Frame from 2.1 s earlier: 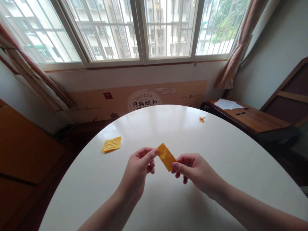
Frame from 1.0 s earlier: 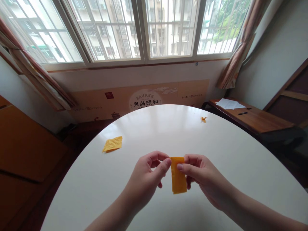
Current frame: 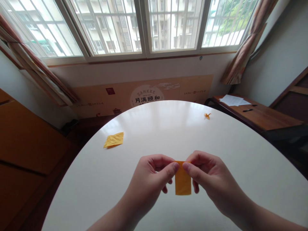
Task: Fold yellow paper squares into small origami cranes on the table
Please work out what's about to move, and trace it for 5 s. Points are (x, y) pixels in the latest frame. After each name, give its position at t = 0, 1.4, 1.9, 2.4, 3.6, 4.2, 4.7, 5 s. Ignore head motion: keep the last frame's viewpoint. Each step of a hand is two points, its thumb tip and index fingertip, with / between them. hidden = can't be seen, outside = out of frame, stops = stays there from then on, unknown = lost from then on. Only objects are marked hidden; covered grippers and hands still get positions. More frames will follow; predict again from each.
folded yellow paper: (183, 179) (181, 176) (183, 179) (178, 170) (184, 185) (183, 180) (169, 163) (159, 153)
left hand: (182, 163)/(181, 172) (182, 162)/(182, 169) (182, 163)/(180, 171) (176, 156)/(173, 163) (178, 170)/(178, 173) (179, 164)/(177, 171) (166, 148)/(163, 156) (155, 141)/(152, 147)
right hand: (182, 165)/(186, 176) (181, 166)/(179, 169) (180, 163)/(182, 172) (179, 158)/(179, 164) (178, 172)/(178, 178) (176, 168)/(177, 173) (179, 166)/(180, 171) (182, 158)/(183, 161)

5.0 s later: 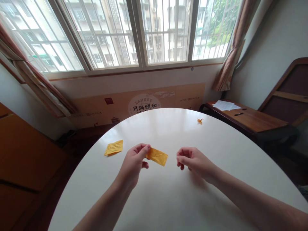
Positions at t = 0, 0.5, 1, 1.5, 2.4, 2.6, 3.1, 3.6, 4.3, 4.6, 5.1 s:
folded yellow paper: (157, 156) (173, 169) (173, 169) (173, 171) (170, 171) (170, 170) (171, 171) (171, 171) (165, 164) (170, 170) (169, 168)
left hand: (153, 145)/(151, 151) (174, 167)/(170, 174) (173, 158)/(173, 165) (172, 159)/(172, 168) (172, 159)/(172, 166) (171, 158)/(172, 165) (173, 161)/(174, 167) (173, 161)/(173, 166) (165, 154)/(166, 159) (171, 158)/(172, 164) (170, 157)/(170, 164)
right hand: (176, 159)/(178, 162) (173, 173)/(173, 174) (170, 163)/(179, 168) (171, 159)/(176, 171) (170, 160)/(171, 166) (170, 161)/(169, 165) (171, 162)/(173, 166) (171, 161)/(174, 168) (171, 158)/(172, 164) (170, 159)/(170, 164) (170, 160)/(170, 166)

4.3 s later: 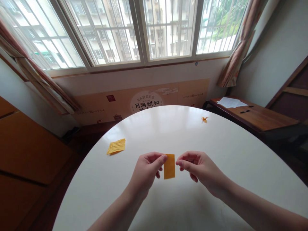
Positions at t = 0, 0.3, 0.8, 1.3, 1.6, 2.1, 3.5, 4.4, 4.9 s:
folded yellow paper: (169, 166) (175, 173) (174, 171) (174, 171) (177, 175) (166, 164) (172, 160) (171, 168) (175, 168)
left hand: (170, 156)/(170, 161) (175, 160)/(176, 166) (175, 159)/(174, 166) (174, 159)/(174, 165) (178, 161)/(176, 166) (164, 150)/(162, 156) (167, 156)/(165, 152) (166, 162)/(169, 160) (163, 158)/(166, 160)
right hand: (176, 161)/(176, 166) (175, 162)/(174, 166) (175, 162)/(174, 168) (174, 164)/(173, 171) (174, 166)/(176, 174) (176, 172)/(176, 179) (177, 161)/(175, 149) (184, 170)/(173, 168) (186, 170)/(184, 178)

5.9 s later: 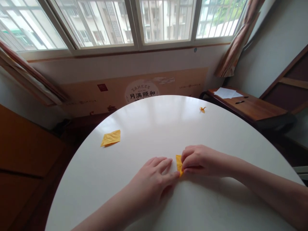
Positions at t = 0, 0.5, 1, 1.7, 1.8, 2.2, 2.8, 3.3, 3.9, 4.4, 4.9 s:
right hand: (186, 171)/(183, 176) (186, 172)/(185, 176) (184, 171)/(185, 173) (183, 167)/(188, 170) (183, 167)/(188, 170) (184, 166)/(188, 170) (184, 166)/(189, 170) stops

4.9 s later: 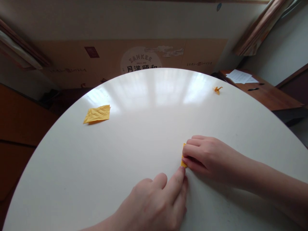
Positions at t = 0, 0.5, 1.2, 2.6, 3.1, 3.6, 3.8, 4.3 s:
left hand: (177, 199)/(183, 180) (180, 204)/(185, 178) (179, 201)/(185, 179) (182, 197)/(190, 171) (181, 196)/(187, 169) (181, 200)/(190, 168) (175, 195)/(186, 165) (179, 195)/(186, 169)
right hand: (186, 158)/(194, 165) (187, 154)/(191, 160) (192, 161)/(189, 166) (189, 162)/(183, 166) (195, 156)/(189, 158) (191, 158)/(186, 159) (190, 157)/(185, 157) (190, 165)/(190, 170)

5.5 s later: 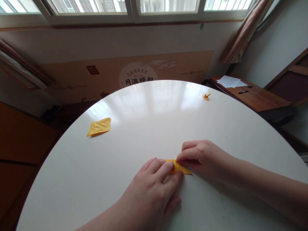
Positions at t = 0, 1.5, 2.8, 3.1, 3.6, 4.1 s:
folded yellow paper: (178, 167) (179, 169) (178, 169) (178, 171) (178, 171) (181, 173)
left hand: (177, 196)/(184, 177) (178, 202)/(184, 178) (176, 199)/(184, 181) (179, 201)/(185, 181) (179, 201)/(184, 179) (178, 207)/(185, 188)
right hand: (183, 161)/(179, 168) (195, 170)/(205, 181) (181, 163)/(183, 170) (183, 166)/(184, 173) (189, 170)/(196, 180) (197, 161)/(195, 168)

